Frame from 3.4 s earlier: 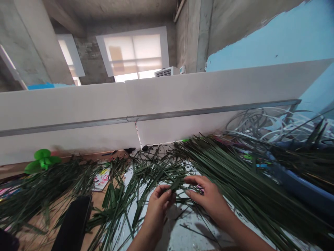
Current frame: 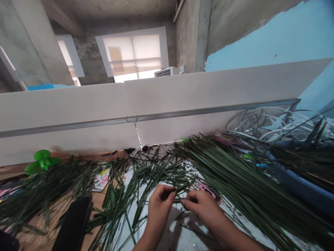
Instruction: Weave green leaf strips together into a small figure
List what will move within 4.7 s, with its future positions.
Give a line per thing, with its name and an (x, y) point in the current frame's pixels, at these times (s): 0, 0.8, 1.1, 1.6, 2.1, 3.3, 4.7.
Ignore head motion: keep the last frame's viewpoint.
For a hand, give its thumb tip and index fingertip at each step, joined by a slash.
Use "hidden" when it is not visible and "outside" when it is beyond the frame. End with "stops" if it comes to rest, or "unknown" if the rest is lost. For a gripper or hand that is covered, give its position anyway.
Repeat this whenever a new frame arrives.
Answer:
left hand: (176, 193)/(175, 192) (180, 198)/(175, 191) (182, 199)/(175, 192) (182, 201)/(176, 195) (181, 196)/(175, 191) (180, 193)/(175, 191) (173, 188)/(172, 186)
right hand: (181, 199)/(186, 207) (186, 192)/(184, 194) (184, 195)/(181, 194) (183, 196)/(181, 199) (185, 192)/(183, 194) (185, 190)/(183, 192) (187, 190)/(184, 187)

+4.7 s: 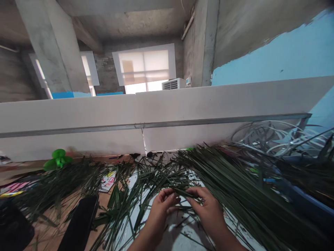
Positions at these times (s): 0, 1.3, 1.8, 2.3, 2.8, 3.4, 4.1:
woven green leaf figure: (180, 192) (181, 198) (182, 201) (182, 201) (182, 203) (182, 204) (177, 198)
left hand: (175, 193)/(175, 191) (180, 197)/(179, 193) (182, 201)/(179, 200) (183, 202)/(179, 201) (184, 203)/(180, 203) (184, 204)/(181, 204) (173, 193)/(173, 188)
right hand: (189, 196)/(186, 193) (187, 200)/(185, 202) (186, 200)/(185, 205) (186, 199)/(184, 202) (187, 200)/(186, 205) (186, 201)/(185, 206) (184, 204)/(183, 203)

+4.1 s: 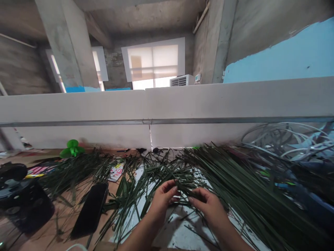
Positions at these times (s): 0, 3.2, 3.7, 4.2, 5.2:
long green leaf strip: hidden (172, 201) (181, 200) (186, 198) (201, 188)
left hand: (180, 187)/(179, 182) (125, 153)/(125, 150) outside outside (201, 189)/(202, 192)
right hand: (190, 198)/(189, 197) (188, 204)/(185, 199) (186, 207)/(182, 205) (193, 199)/(188, 196) (209, 194)/(212, 199)

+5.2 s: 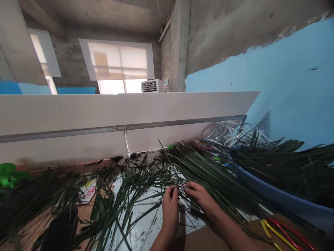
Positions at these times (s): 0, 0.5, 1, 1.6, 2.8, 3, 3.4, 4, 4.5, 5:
long green leaf strip: (177, 185) (189, 191) (185, 191) (180, 180) (187, 190) (186, 192) (177, 192) (160, 188) (185, 190) (186, 191)
left hand: (178, 186)/(179, 188) (187, 193)/(189, 195) (183, 195)/(187, 194) (176, 190)/(175, 184) (189, 193)/(191, 201) (187, 190)/(188, 200) (177, 185)/(176, 192) (154, 178)/(155, 181) (187, 188)/(187, 198) (191, 190)/(189, 199)
right hand: (185, 188)/(187, 192) (190, 180)/(191, 184) (190, 185)/(192, 185) (194, 183)/(196, 186) (187, 189)/(189, 190) (189, 188)/(190, 189) (193, 182)/(193, 185) (222, 170)/(224, 172) (189, 185)/(188, 185) (188, 189)/(187, 188)

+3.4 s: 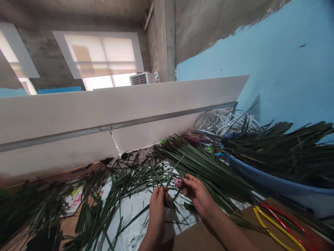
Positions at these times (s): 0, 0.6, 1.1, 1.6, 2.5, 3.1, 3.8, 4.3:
long green leaf strip: (166, 192) (148, 189) (175, 188) (176, 189) (169, 186) (165, 185) (159, 188) (159, 188)
left hand: (166, 184)/(167, 191) (142, 179)/(145, 182) (176, 187)/(178, 196) (180, 189)/(180, 198) (171, 186)/(170, 193) (166, 184)/(166, 188) (160, 181)/(160, 183) (159, 181)/(160, 184)
right hand: (182, 180)/(183, 182) (212, 162)/(215, 164) (178, 184)/(178, 183) (177, 187)/(178, 186) (184, 181)/(183, 178) (206, 208)/(191, 202) (202, 185)/(196, 184) unknown

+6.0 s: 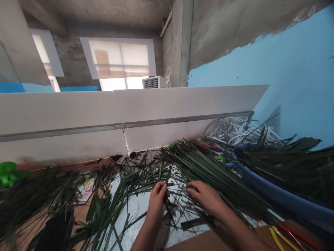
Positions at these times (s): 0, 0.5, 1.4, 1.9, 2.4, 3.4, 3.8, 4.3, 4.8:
long green leaf strip: (168, 188) (175, 188) (179, 191) (179, 192) (167, 187) (168, 182) (170, 185) (171, 185) (178, 187)
small pink scissors: (188, 193) (189, 192) (184, 194) (183, 196) (188, 189) (202, 201) (211, 209) stops
left hand: (168, 183)/(168, 187) (176, 188)/(175, 194) (181, 190)/(179, 196) (181, 192)/(179, 197) (168, 186)/(168, 187) (166, 186)/(166, 186) (172, 186)/(170, 191) (172, 187)/(170, 192) (176, 193)/(176, 198)
right hand: (189, 190)/(187, 190) (190, 190)/(191, 197) (181, 190)/(186, 200) (181, 190)/(185, 200) (189, 194)/(192, 199) (168, 176)/(170, 177) (170, 182)/(173, 185) (172, 186)/(175, 188) (180, 179)/(181, 179)

